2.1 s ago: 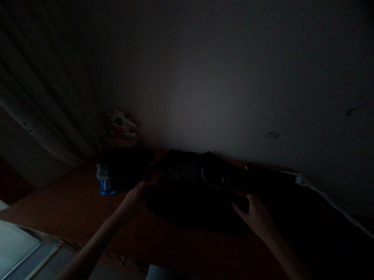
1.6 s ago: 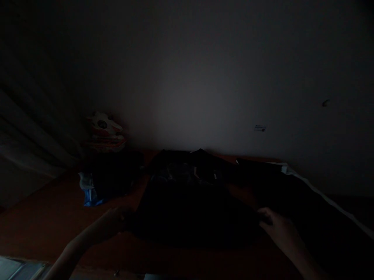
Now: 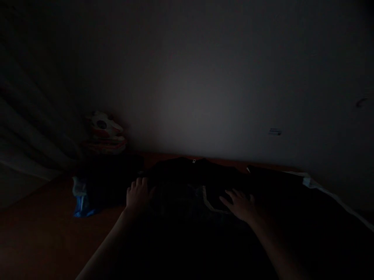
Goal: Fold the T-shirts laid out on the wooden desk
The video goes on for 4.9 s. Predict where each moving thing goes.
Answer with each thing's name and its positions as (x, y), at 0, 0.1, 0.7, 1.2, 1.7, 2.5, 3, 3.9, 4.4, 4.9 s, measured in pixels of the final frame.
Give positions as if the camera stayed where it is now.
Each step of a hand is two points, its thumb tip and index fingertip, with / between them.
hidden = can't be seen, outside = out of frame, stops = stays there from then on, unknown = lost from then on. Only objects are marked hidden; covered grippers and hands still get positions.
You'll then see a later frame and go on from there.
left hand: (153, 189)/(147, 184) (149, 182)/(143, 175) (134, 158)/(130, 159) (171, 187)/(170, 183) (169, 196)/(172, 186) (163, 197)/(168, 189) (165, 201)/(173, 188) (149, 193)/(160, 180) (153, 192)/(162, 186) (175, 177)/(177, 172)
right hand: (222, 198)/(225, 192) (221, 194)/(226, 192) (226, 195)/(228, 192) (228, 195)/(230, 193) (200, 190)/(201, 192) (185, 190)/(185, 184) stops

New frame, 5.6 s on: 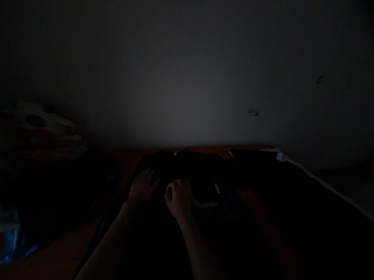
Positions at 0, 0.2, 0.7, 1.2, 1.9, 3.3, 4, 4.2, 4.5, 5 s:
left hand: (157, 180)/(154, 171) (154, 180)/(154, 173) (166, 194)/(172, 188) (161, 186)/(163, 185) (178, 197)/(182, 188) (193, 181)/(190, 170) (190, 181)/(188, 172) (187, 178)/(187, 173) (183, 183)/(185, 175) (195, 188)/(195, 178)
right hand: (168, 190)/(168, 188) (162, 198)/(163, 190) (241, 177)/(245, 186) (232, 166)/(233, 164) (205, 183)/(201, 178) (213, 185)/(208, 187) (198, 201)/(199, 193) (202, 201)/(196, 195) (205, 197)/(198, 193) (204, 189)/(202, 181)

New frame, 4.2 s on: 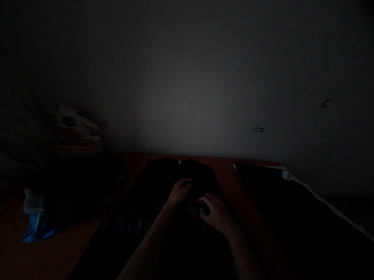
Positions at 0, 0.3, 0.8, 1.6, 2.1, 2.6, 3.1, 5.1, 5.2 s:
black T-shirt with printed graphic: (174, 220) (174, 220) (173, 221) (175, 229) (175, 223) (178, 218) (179, 212) (179, 233) (180, 228)
left hand: (190, 185)/(192, 181) (186, 190)/(189, 183) (198, 197)/(199, 186) (176, 215)/(184, 203) (154, 213)/(153, 198) (159, 200)/(157, 189) (158, 193)/(160, 186) (62, 246)/(77, 231) (67, 241)/(79, 228)
right hand: (203, 210)/(198, 203) (207, 206)/(201, 201) (207, 199)/(205, 190) (209, 208)/(204, 201) (202, 219)/(205, 203) (204, 207)/(206, 195) (206, 202)/(207, 192) (274, 255)/(262, 229) (273, 249)/(262, 224)

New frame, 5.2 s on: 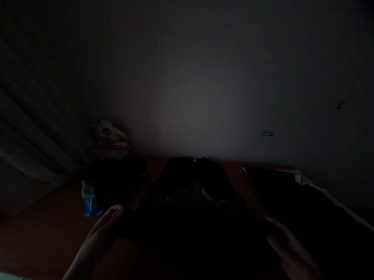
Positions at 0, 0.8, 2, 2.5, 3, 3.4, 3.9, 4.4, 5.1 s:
black T-shirt with printed graphic: (193, 214) (195, 200) (194, 231) (196, 222) (196, 209) (196, 211) (194, 229) stops
left hand: (116, 214)/(120, 209) (140, 206)/(143, 193) (116, 228)/(125, 221) (153, 185)/(153, 187) (162, 180)/(161, 176) (162, 198)/(165, 189) (162, 233)/(168, 217) (186, 201)/(187, 191) (161, 191)/(163, 185)
right hand: (272, 235)/(266, 218) (257, 223)/(254, 212) (286, 254)/(279, 243) (244, 198)/(245, 202) unknown

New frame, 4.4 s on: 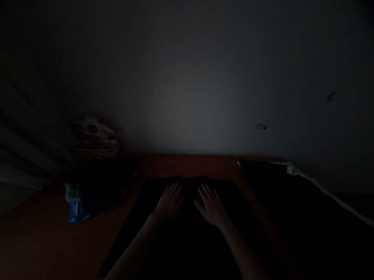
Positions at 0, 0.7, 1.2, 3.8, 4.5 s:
black T-shirt with printed graphic: (188, 227) (190, 226) (188, 229) (320, 221) (282, 202)
left hand: (180, 199)/(181, 188) (155, 189)/(156, 183) (152, 192)/(154, 187) (262, 173)/(265, 165) (170, 195)/(173, 195)
right hand: (196, 200)/(199, 188) (222, 195)/(225, 186) (223, 197)/(227, 188) unknown

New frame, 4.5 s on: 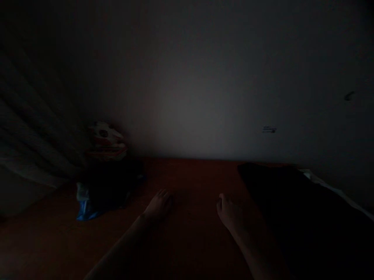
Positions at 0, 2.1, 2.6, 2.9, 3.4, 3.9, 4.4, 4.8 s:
plain black T-shirt: (112, 184) (172, 191) (189, 188) (189, 191) (190, 194) (184, 198) (189, 208) (186, 209)
left hand: (172, 198)/(175, 199) (210, 229)/(214, 207) (175, 199)/(177, 184) (160, 177)/(164, 179) (174, 194)/(171, 184) (166, 183)/(166, 185) (176, 190)/(178, 193) (175, 204)/(178, 196)
right hand: (222, 202)/(219, 198) (211, 206)/(210, 193) unknown

